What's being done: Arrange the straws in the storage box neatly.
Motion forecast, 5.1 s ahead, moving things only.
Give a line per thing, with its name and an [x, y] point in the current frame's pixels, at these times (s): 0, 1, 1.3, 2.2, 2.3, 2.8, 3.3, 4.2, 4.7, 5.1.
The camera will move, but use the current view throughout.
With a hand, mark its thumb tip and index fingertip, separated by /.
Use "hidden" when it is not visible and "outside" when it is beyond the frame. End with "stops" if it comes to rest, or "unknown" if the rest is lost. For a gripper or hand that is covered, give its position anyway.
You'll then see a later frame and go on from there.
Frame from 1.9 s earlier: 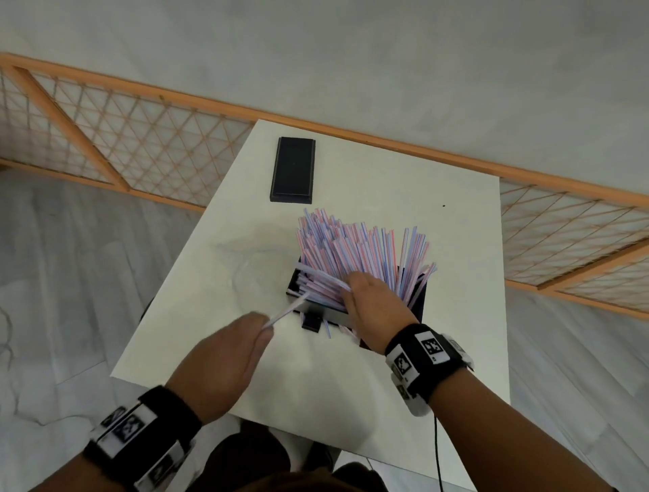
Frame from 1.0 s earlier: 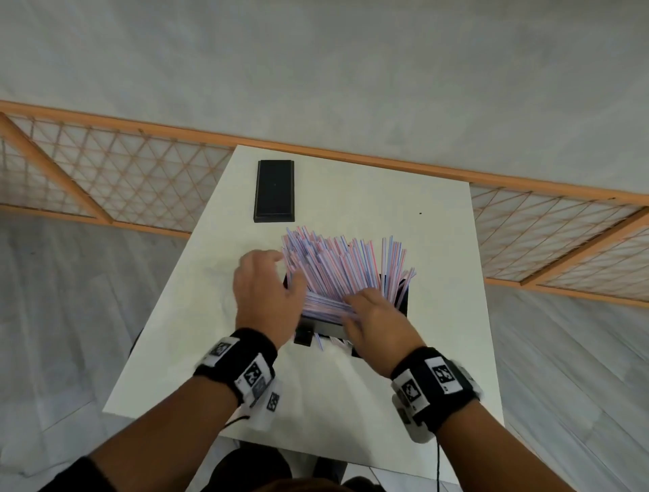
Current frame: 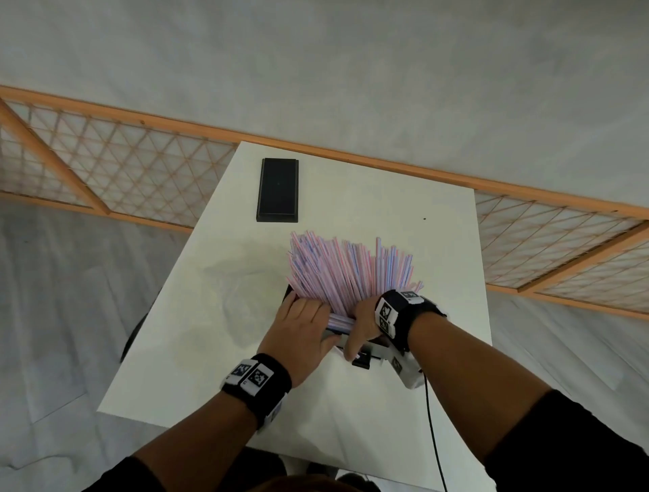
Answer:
pile of pink and blue striped straws: [347, 280] [354, 282] [352, 281] [351, 270] [351, 269] [347, 272] [354, 267] [366, 266] [366, 266] [345, 280]
small bunch of striped straws: hidden hidden hidden [401, 256] [400, 255] [452, 258] [462, 254] [367, 244] [342, 279] [340, 307]
left hand: [340, 339]/[328, 318] [331, 335]/[330, 330] [347, 325]/[347, 316] [393, 324]/[362, 293] [396, 313]/[360, 289] [347, 288]/[339, 279] [414, 308]/[380, 258] [405, 243]/[397, 271] [348, 262]/[350, 268] [317, 302]/[302, 291]
right hand: [345, 359]/[367, 339] [403, 297]/[408, 294] [390, 289]/[402, 278] [389, 256]/[404, 262] [388, 254]/[402, 260] [449, 239]/[453, 244] [452, 240]/[454, 245] [397, 270]/[367, 267] [381, 311]/[388, 311] [379, 318]/[388, 306]

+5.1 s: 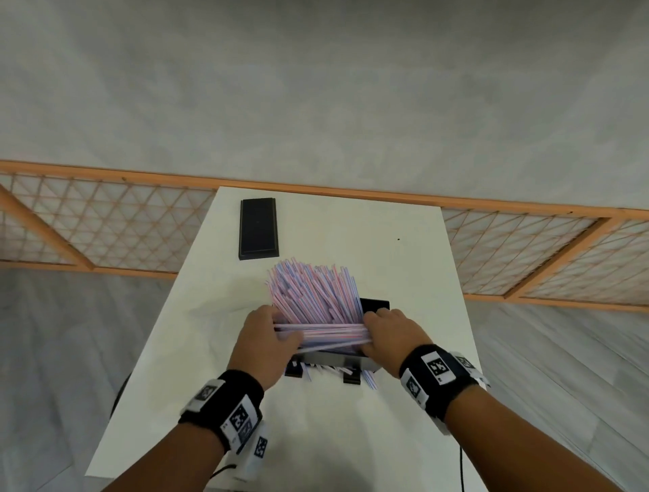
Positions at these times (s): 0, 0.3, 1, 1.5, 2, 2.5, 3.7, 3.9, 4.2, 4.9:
pile of pink and blue striped straws: [317, 304] [317, 304] [320, 305] [320, 305] [315, 302] [308, 301] [292, 284] [292, 284] [292, 284] [309, 298]
thick bunch of striped straws: hidden hidden hidden hidden hidden hidden [388, 261] [378, 253] [312, 310] [328, 333]
left hand: [299, 330]/[285, 322] [322, 348]/[306, 317] [325, 361]/[328, 329] [321, 336]/[323, 319] [317, 330]/[317, 323] [326, 351]/[327, 348] [332, 275]/[358, 275] [330, 283]/[353, 281] [253, 279]/[272, 282] [303, 332]/[308, 327]
right hand: [362, 339]/[369, 326] [349, 339]/[355, 341] [339, 428]/[327, 419] [341, 431]/[338, 425] [342, 320]/[355, 319] [330, 325]/[342, 321] [348, 264]/[349, 266] [337, 263]/[341, 284] [335, 320]/[340, 313] [338, 333]/[343, 318]

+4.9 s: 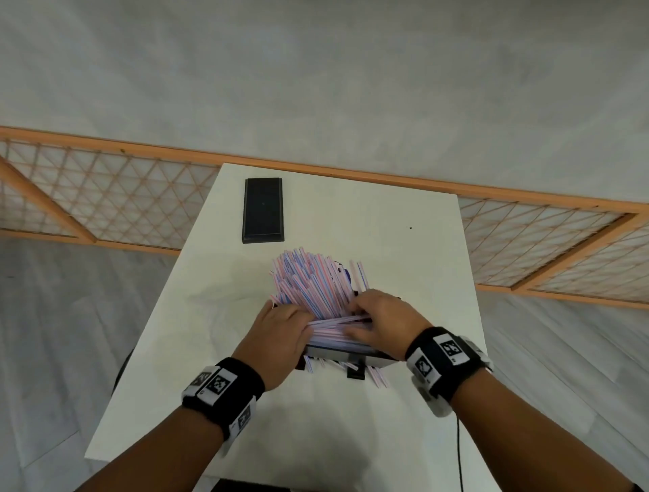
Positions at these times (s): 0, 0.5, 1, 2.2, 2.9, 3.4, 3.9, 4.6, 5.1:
black storage box: [337, 335] [337, 335] [337, 335] [337, 335] [337, 335] [337, 335] [337, 335] [338, 320] [334, 318]
few striped straws: hidden hidden hidden hidden [364, 433] [325, 294] [324, 322] hidden hidden
left hand: [308, 328]/[313, 322] [332, 361]/[317, 329] [327, 349]/[317, 328] [343, 350]/[347, 329] [347, 346]/[346, 322] [246, 255]/[275, 268] [312, 334]/[308, 307] [329, 367]/[321, 371] [356, 356]/[347, 358]
right hand: [345, 331]/[351, 314] [340, 374]/[356, 344] [341, 366]/[355, 336] [363, 364]/[365, 380] [393, 468]/[397, 482] [378, 312]/[374, 309] [348, 328]/[344, 329] [373, 347]/[384, 322] [377, 342]/[379, 344]

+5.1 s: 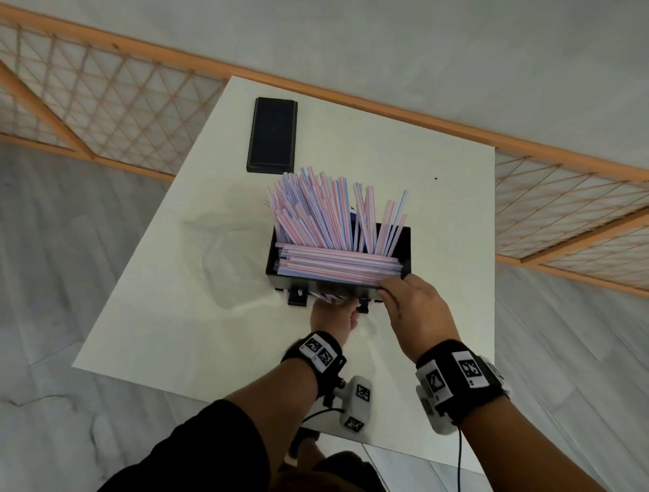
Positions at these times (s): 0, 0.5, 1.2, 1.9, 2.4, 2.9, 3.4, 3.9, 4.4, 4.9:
black storage box: [340, 263] [342, 257] [343, 254] [348, 249] [354, 247] [339, 240] stops
pile of pink and blue striped straws: [330, 228] [330, 228] [330, 228] [330, 228] [330, 228] [330, 228] [330, 228] [333, 179] [346, 170] [340, 194]
thin bunch of striped straws: hidden hidden [318, 296] [330, 315] [329, 389] [380, 294] [347, 152] [340, 212] hidden hidden
left hand: [357, 305]/[348, 306] [323, 289]/[330, 298] [337, 290]/[300, 298] [332, 307]/[339, 321] [325, 405]/[328, 416] [372, 341]/[368, 355] [309, 210]/[310, 211] [290, 199]/[298, 192] [305, 209]/[305, 183] [329, 277]/[323, 243]
right hand: [384, 293]/[385, 295] [381, 293]/[387, 297] [381, 286]/[386, 293] [379, 282]/[385, 293] [381, 283]/[394, 282] [357, 308]/[353, 313] [345, 176]/[349, 193] [349, 216]/[353, 224] [326, 250]/[348, 230] [322, 289]/[340, 271]

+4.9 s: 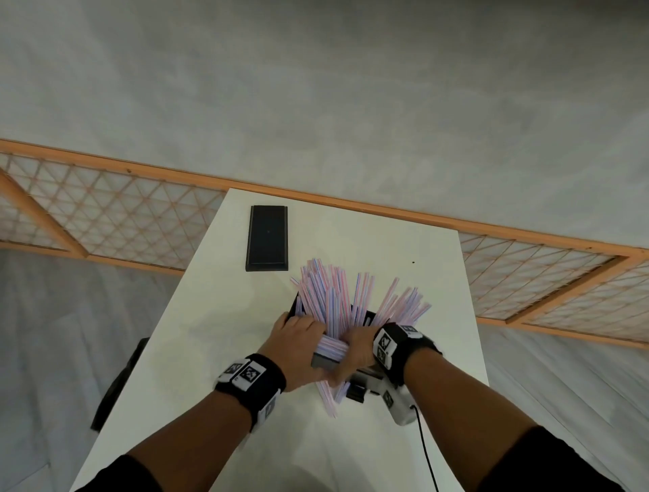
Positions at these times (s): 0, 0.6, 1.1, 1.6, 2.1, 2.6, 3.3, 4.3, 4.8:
pile of pink and blue striped straws: [340, 309] [333, 336] [341, 342] [340, 339] [337, 338] [333, 342] [331, 346] [322, 340] [318, 337]
left hand: [332, 374]/[323, 340] [333, 387]/[315, 367] [353, 388]/[350, 377] [373, 376]/[361, 362] [370, 331]/[353, 360] [331, 332]/[329, 345] [318, 361]/[299, 347] [337, 379]/[322, 361] [336, 379]/[322, 364]
right hand: [328, 388]/[341, 365] [335, 392]/[342, 361] [389, 336]/[406, 322] [385, 333]/[395, 331] [377, 359]/[380, 333] [347, 350]/[351, 350] [356, 361]/[360, 362] [346, 342]/[361, 329] [345, 346]/[359, 329]

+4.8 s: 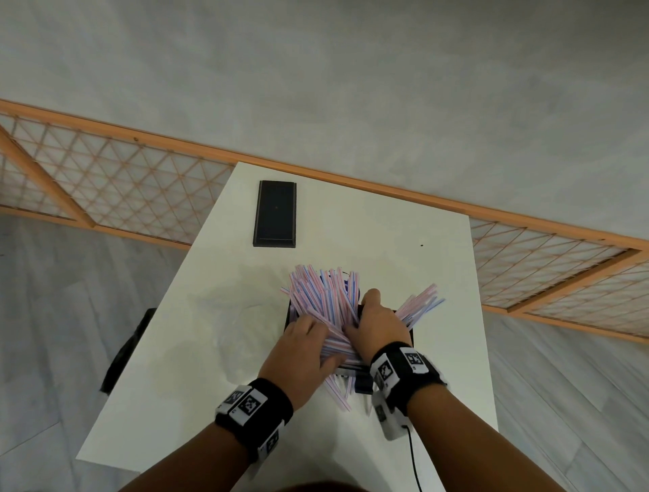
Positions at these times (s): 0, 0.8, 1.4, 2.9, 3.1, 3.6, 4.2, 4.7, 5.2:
pile of pink and blue striped straws: [330, 309] [351, 325] [362, 313] stops
handful of striped straws: hidden [396, 285] [382, 278] [367, 247] [377, 266] [338, 291] [332, 327] hidden hidden
left hand: [342, 354]/[328, 339] [361, 352]/[338, 334] [363, 305]/[358, 309] [395, 275]/[396, 283] [397, 287]/[396, 282] [356, 288]/[360, 298] [286, 294]/[294, 295] [256, 276]/[283, 291] [325, 302]/[328, 316]
right hand: [351, 323]/[366, 307] [383, 303]/[390, 301] [368, 293]/[377, 294] [383, 277]/[344, 290] [377, 285]/[347, 287] [375, 319]/[381, 326] [385, 341]/[373, 325] [381, 342]/[383, 323] [375, 352]/[363, 343]

